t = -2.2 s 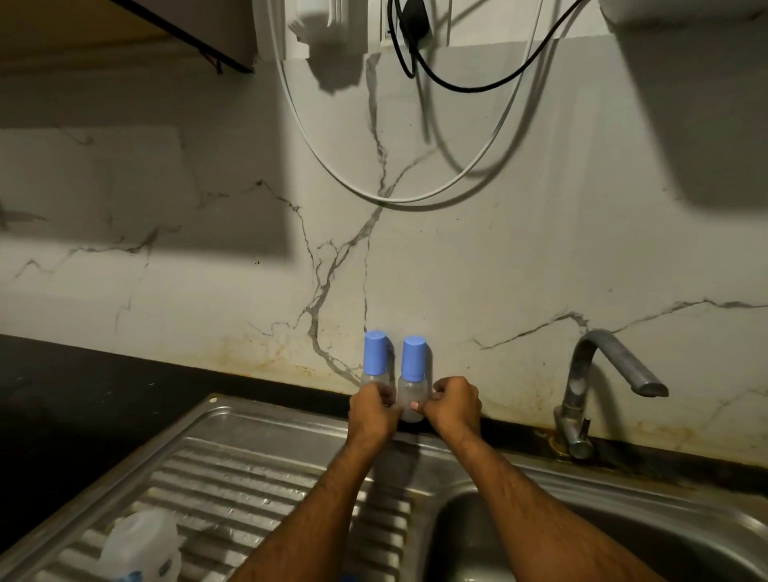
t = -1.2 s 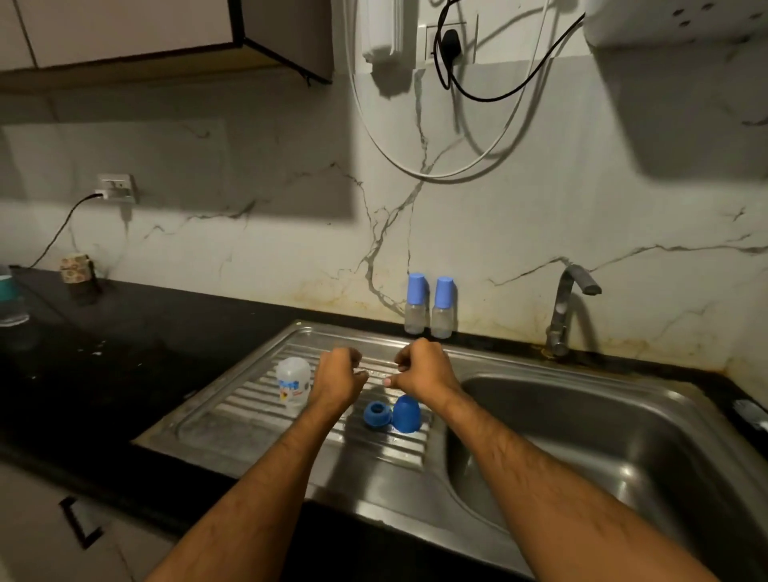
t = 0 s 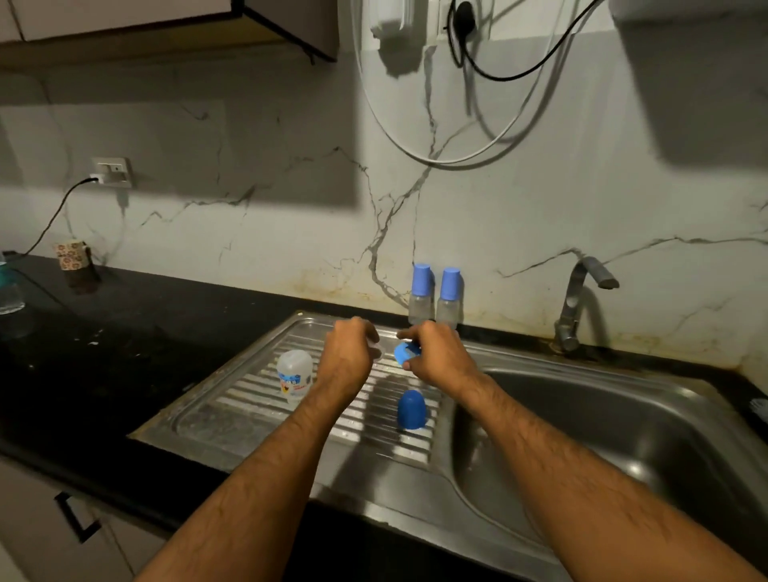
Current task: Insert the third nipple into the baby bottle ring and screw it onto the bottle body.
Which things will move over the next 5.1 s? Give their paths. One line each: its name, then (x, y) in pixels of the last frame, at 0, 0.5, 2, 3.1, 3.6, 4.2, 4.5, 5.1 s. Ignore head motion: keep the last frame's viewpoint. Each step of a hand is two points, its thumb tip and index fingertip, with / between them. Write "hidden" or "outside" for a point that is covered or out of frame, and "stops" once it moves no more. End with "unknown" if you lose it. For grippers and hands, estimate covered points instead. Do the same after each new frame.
blue bottle ring: (404, 354) (573, 368) (536, 396) (543, 408) (550, 401) (536, 406) (537, 409) (531, 395)
clear silicone nipple: hidden (516, 332) (525, 396) hidden (560, 395) (552, 396) (547, 397) (553, 394)
left hand: (376, 350)/(374, 336) (518, 354)/(523, 348) (527, 399)/(524, 385) (543, 393)/(545, 392) (552, 392)/(547, 385) (547, 391)/(541, 399) (539, 400)/(539, 404) (538, 407)/(542, 399)
right hand: (403, 361)/(401, 332) (594, 394)/(580, 379) (538, 408)/(547, 383) (553, 394)/(553, 392) (566, 395)/(567, 391) (546, 402)/(545, 388) (545, 397)/(543, 391) (544, 395)/(549, 383)

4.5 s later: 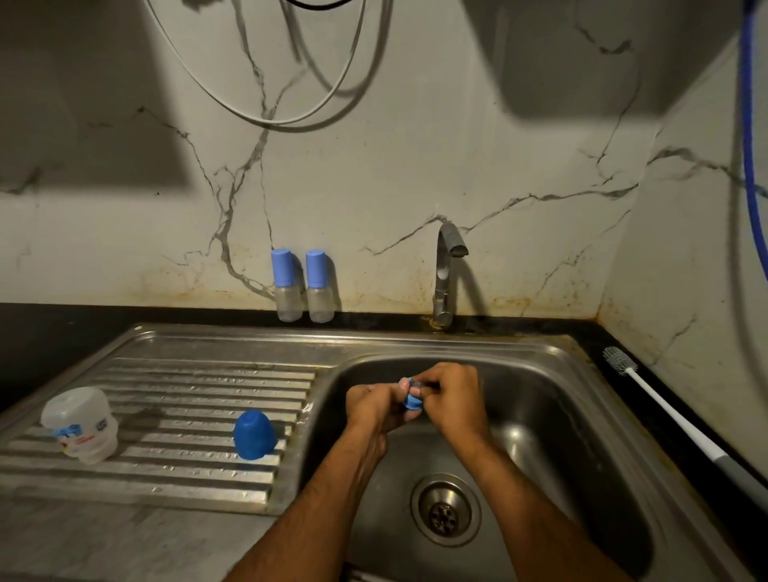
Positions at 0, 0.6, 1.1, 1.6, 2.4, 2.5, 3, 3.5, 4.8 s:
blue bottle ring: (413, 397) (406, 383) (410, 396) (411, 389) (404, 379) (392, 372) (240, 355) (149, 388) (471, 345)
clear silicone nipple: (416, 385) (423, 380) (423, 388) (424, 386) (417, 377) (405, 370) (254, 348) (167, 378) (492, 341)
clear printed baby bottle body: (80, 424) (80, 424) (80, 424) (80, 424) (80, 424) (80, 424) (80, 424) (91, 444) (375, 293)
left hand: (409, 389)/(410, 393) (409, 397)/(413, 387) (407, 379)/(407, 391) (410, 384)/(412, 388) (390, 362)/(391, 366) (378, 356)/(373, 357) (214, 339)/(196, 322) (111, 396)/(93, 384) (384, 273)/(376, 281)
right hand: (413, 385)/(412, 379) (413, 383)/(418, 368) (415, 390)/(412, 378) (416, 388)/(418, 376) (402, 387)/(402, 361) (391, 380)/(391, 352) (240, 365)/(239, 331) (148, 400)/(148, 366) (469, 365)/(472, 328)

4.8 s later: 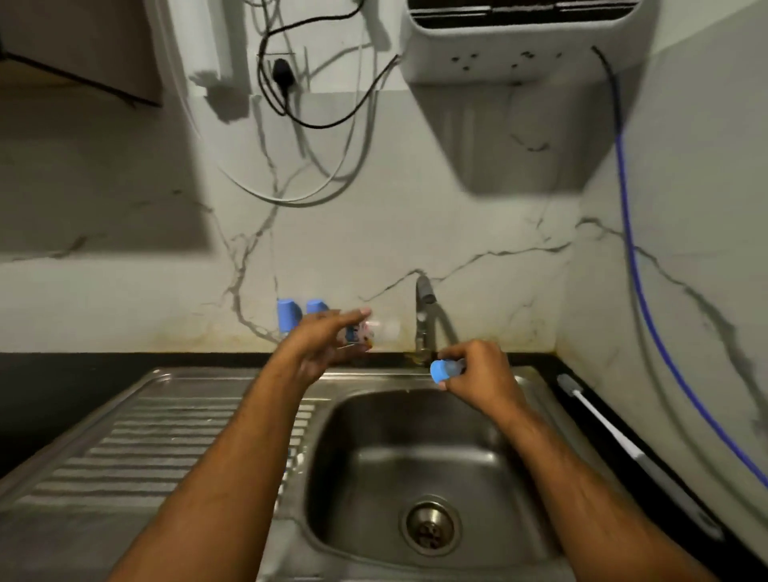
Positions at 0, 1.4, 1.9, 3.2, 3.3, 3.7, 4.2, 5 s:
blue bottle ring: (439, 371) (410, 391) (398, 389) (401, 383) (405, 380) (399, 378) (404, 378) (403, 384)
clear silicone nipple: (455, 367) (418, 379) (408, 375) hidden hidden (402, 364) stops
clear printed baby bottle body: (365, 332) (401, 417) (394, 414) (398, 412) (400, 410) (396, 406) (407, 411) (403, 412)
left hand: (371, 317)/(366, 324) (418, 433)/(399, 402) (415, 424)/(394, 394) (418, 419)/(401, 389) (418, 420)/(401, 389) (415, 411)/(399, 387) (412, 416)/(413, 396) (414, 418)/(411, 400)
right hand: (438, 386)/(440, 358) (413, 393)/(403, 374) (398, 393)/(399, 373) (386, 391)/(406, 374) (384, 385)/(411, 378) (393, 390)/(394, 364) (402, 384)/(390, 368) (401, 385)/(395, 368)

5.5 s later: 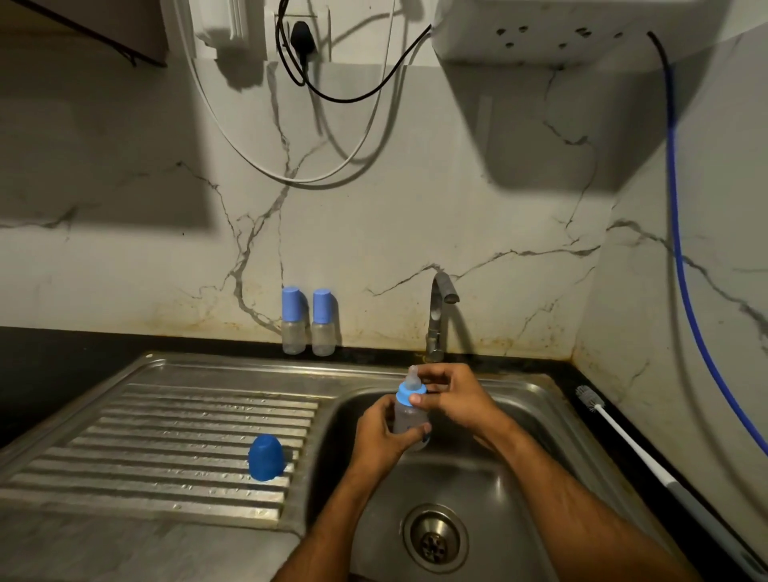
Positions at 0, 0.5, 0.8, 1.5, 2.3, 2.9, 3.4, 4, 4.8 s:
blue bottle ring: (410, 394) (342, 356) (253, 354) (216, 383) (349, 395) (354, 401) (352, 404) hidden hidden
clear silicone nipple: (413, 377) (343, 340) (255, 337) (216, 364) (347, 378) (356, 387) hidden hidden hidden
clear printed baby bottle body: (410, 422) (339, 384) (251, 382) (215, 409) (349, 422) stops
dark blue dome cap: (265, 457) (265, 457) (265, 457) (275, 449) (465, 489) (374, 352) (353, 381) stops
left hand: (428, 428)/(412, 401) (358, 388)/(336, 356) (273, 385)/(250, 354) (236, 415)/(213, 384) (369, 425)/(349, 398) (373, 432)/(353, 400) (369, 428)/(352, 399) (370, 421)/(354, 396) (372, 424)/(358, 399)
right hand: (408, 398)/(409, 370) (370, 413)/(372, 391) (290, 424)/(296, 397) (259, 461)/(261, 426) (448, 482)/(459, 455) (369, 370)/(363, 333) (349, 394)/(341, 365) (344, 399)/(350, 362) (342, 397)/(354, 364)

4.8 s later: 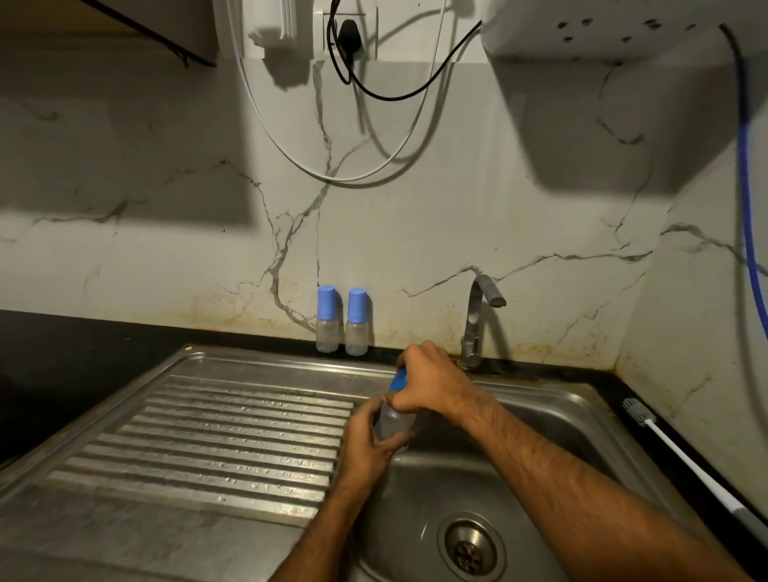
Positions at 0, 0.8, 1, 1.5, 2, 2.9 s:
blue bottle ring: hidden hidden hidden (395, 399) (390, 385) (389, 328)
clear printed baby bottle body: (394, 422) (393, 423) (393, 423) (392, 419) (387, 406) (387, 343)
dark blue dome cap: (398, 380) (396, 389) (398, 386) (399, 380) (392, 367) (390, 315)
left hand: (414, 428)/(401, 401) (414, 427)/(400, 397) (415, 429)/(402, 400) (414, 424)/(394, 395) (404, 416)/(389, 385) (379, 346)/(376, 338)
right hand: (386, 398)/(397, 366) (390, 403)/(390, 372) (385, 400)/(396, 370) (400, 395)/(393, 361) (379, 413)/(399, 377) (375, 340)/(391, 332)

